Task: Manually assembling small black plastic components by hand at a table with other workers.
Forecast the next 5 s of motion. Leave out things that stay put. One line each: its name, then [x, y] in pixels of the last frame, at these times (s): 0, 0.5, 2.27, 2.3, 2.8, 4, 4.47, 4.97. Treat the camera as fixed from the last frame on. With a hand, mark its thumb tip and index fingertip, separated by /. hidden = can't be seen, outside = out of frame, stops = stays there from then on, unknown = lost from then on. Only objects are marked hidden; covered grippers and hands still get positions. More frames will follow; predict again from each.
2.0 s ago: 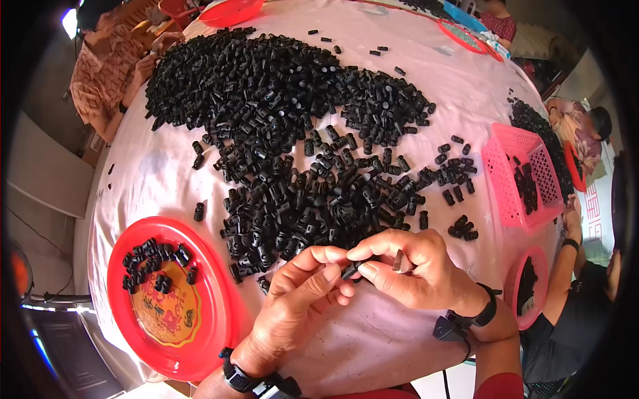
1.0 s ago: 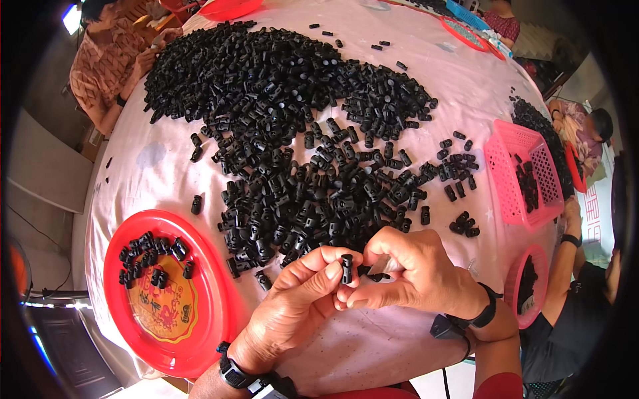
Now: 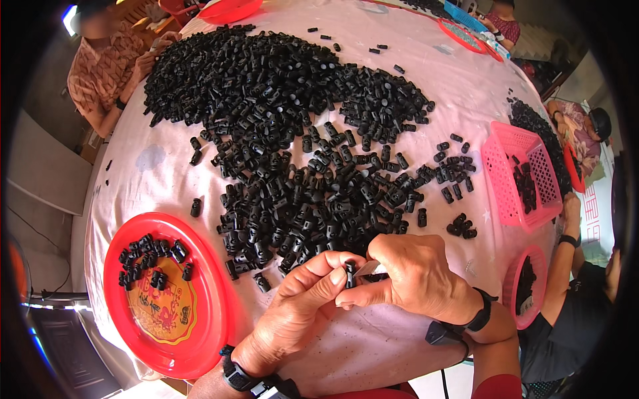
small white-handled knife: [371, 267] [372, 269] [386, 278] [386, 278] [382, 282] [371, 267] stops
left hand: [339, 269]/[360, 257] [341, 273]/[356, 261] [325, 261]/[346, 253] [324, 261]/[346, 253] [329, 263]/[347, 252] [341, 271]/[362, 258] stops
right hand: [342, 303]/[387, 269] [342, 300]/[392, 270] [365, 282]/[360, 255] [364, 285]/[361, 254] [355, 295]/[366, 271] [343, 302]/[384, 267] stops

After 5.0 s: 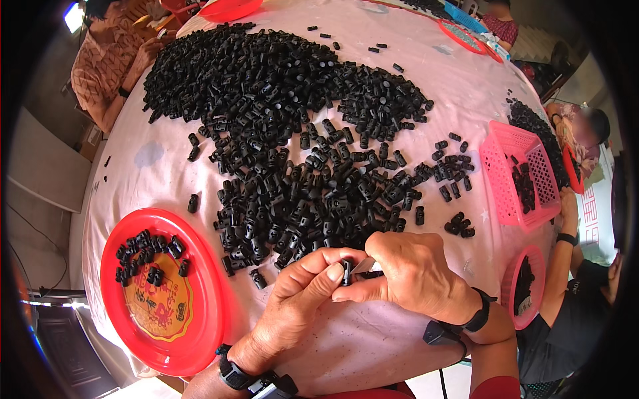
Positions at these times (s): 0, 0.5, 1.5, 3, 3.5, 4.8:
small white-handled knife: [367, 265] [366, 267] [368, 265] [367, 266] [369, 268] [395, 257]
right hand: [340, 295]/[380, 262] [338, 297]/[378, 264] [339, 296]/[385, 265] [340, 297]/[381, 263] [339, 302]/[383, 268] [358, 269]/[357, 259]

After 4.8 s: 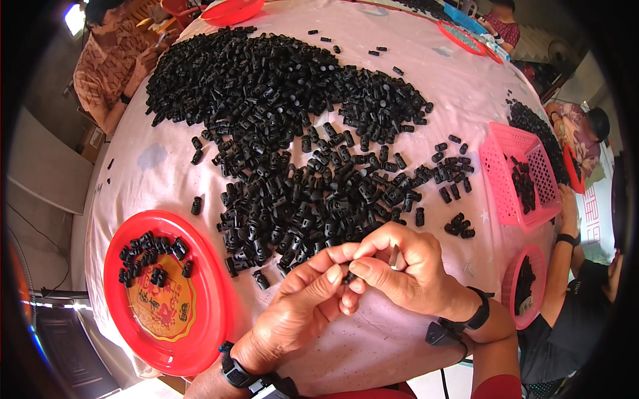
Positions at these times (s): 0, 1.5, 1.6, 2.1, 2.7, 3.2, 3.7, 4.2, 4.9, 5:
small white-handled knife: [394, 257] [372, 245] [359, 249] [346, 179] [328, 101] [359, 45] [406, 75] [405, 90] [366, 234] [370, 230]
black plastic cord lock: [349, 276] [189, 260] hidden hidden hidden hidden hidden hidden hidden hidden
left hand: [336, 267]/[360, 254] [183, 260]/[189, 244] [153, 263]/[145, 240] [419, 183]/[423, 171] [320, 75]/[339, 77] [350, 21]/[363, 22] [402, 58]/[411, 60] [398, 59]/[415, 67] [332, 272]/[337, 242] [338, 278]/[339, 250]
right hand: [359, 269]/[358, 260] [360, 255]/[376, 246] [355, 260]/[363, 249] [442, 170]/[421, 178] [368, 396]/[360, 386] [330, 371]/[343, 355] outside [435, 353]/[455, 332] [378, 250]/[374, 234] [381, 243]/[378, 238]

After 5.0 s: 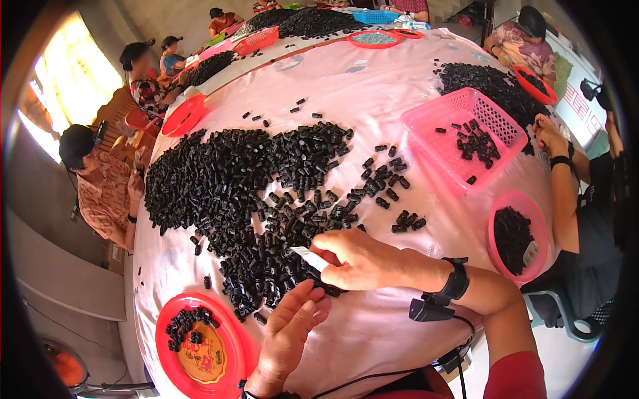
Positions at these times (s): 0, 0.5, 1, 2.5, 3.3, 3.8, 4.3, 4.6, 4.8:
small white-handled knife: [316, 260] [330, 222] [320, 273] [308, 284] [314, 283] [322, 293] [327, 280] [324, 273] [319, 280]
black plastic cord lock: hidden hidden hidden [300, 297] [288, 293] [297, 294] [308, 291] [301, 294] [300, 295]
left hand: [305, 302]/[309, 282] [292, 298]/[291, 278] [287, 298]/[293, 284] [293, 298]/[300, 291] [276, 292]/[294, 278] [285, 294]/[297, 279] [295, 298]/[304, 288] stops
right hand: [327, 267]/[326, 264] [327, 236]/[339, 236] [329, 278]/[328, 270] [300, 304]/[316, 290] [320, 291]/[312, 281] [312, 308]/[307, 287] [319, 295]/[308, 283] [309, 292]/[314, 278] [309, 295]/[318, 289]

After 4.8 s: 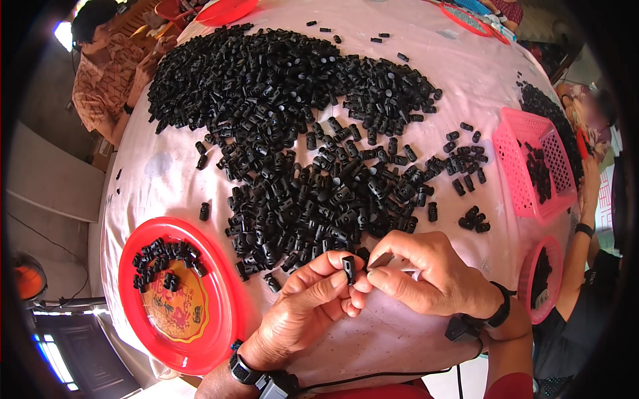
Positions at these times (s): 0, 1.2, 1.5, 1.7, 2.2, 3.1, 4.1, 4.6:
small white-handled knife: [388, 260] [378, 269] [379, 268] [379, 270] [390, 275] [380, 272] stops
black plastic cord lock: [349, 270] [358, 276] [358, 276] [359, 275] [358, 274] [356, 280] stops
left hand: [337, 274]/[360, 261] [348, 274]/[366, 256] [348, 278]/[364, 258] [349, 274]/[366, 256] [344, 274]/[360, 255] [345, 275]/[359, 262] [349, 273]/[365, 266] [351, 273]/[367, 266]
right hand: [373, 280]/[378, 270] [351, 304]/[389, 271] [353, 303]/[389, 271] [353, 303]/[390, 271] [370, 286]/[358, 253] [355, 307]/[365, 258] [354, 304]/[393, 273] [353, 304]/[392, 274]

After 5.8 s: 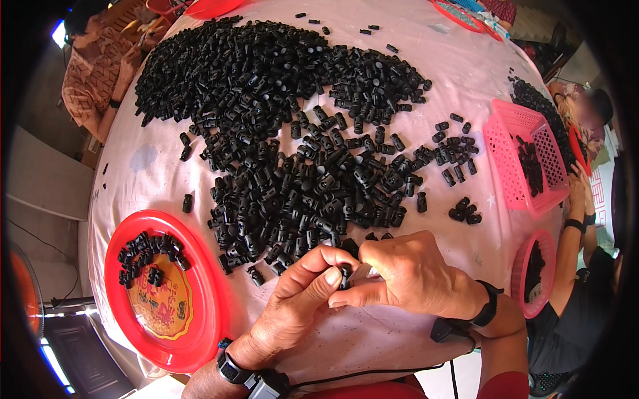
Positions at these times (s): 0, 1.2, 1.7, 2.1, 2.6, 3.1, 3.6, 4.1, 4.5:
small white-handled knife: [364, 270] [382, 270] [373, 272] [366, 267] [365, 268] [365, 268] [369, 272] [380, 261] [401, 217]
black plastic cord lock: [344, 276] [343, 267] [336, 267] [342, 273] [344, 274] [344, 274] [342, 276] [342, 272] [299, 284]
left hand: [338, 267]/[354, 262] [321, 261]/[339, 250] [323, 263]/[342, 249] [335, 267]/[353, 256] [335, 265]/[356, 258] [337, 264]/[355, 257] [335, 266]/[354, 260] [333, 265]/[354, 261] [285, 274]/[307, 262]
right hand: [340, 301]/[370, 267] [361, 281]/[360, 256] [346, 295]/[361, 265] [340, 302]/[363, 255] [339, 302]/[363, 257] [340, 298]/[376, 266] [339, 304]/[371, 270] [350, 278]/[372, 266] [380, 232]/[402, 227]

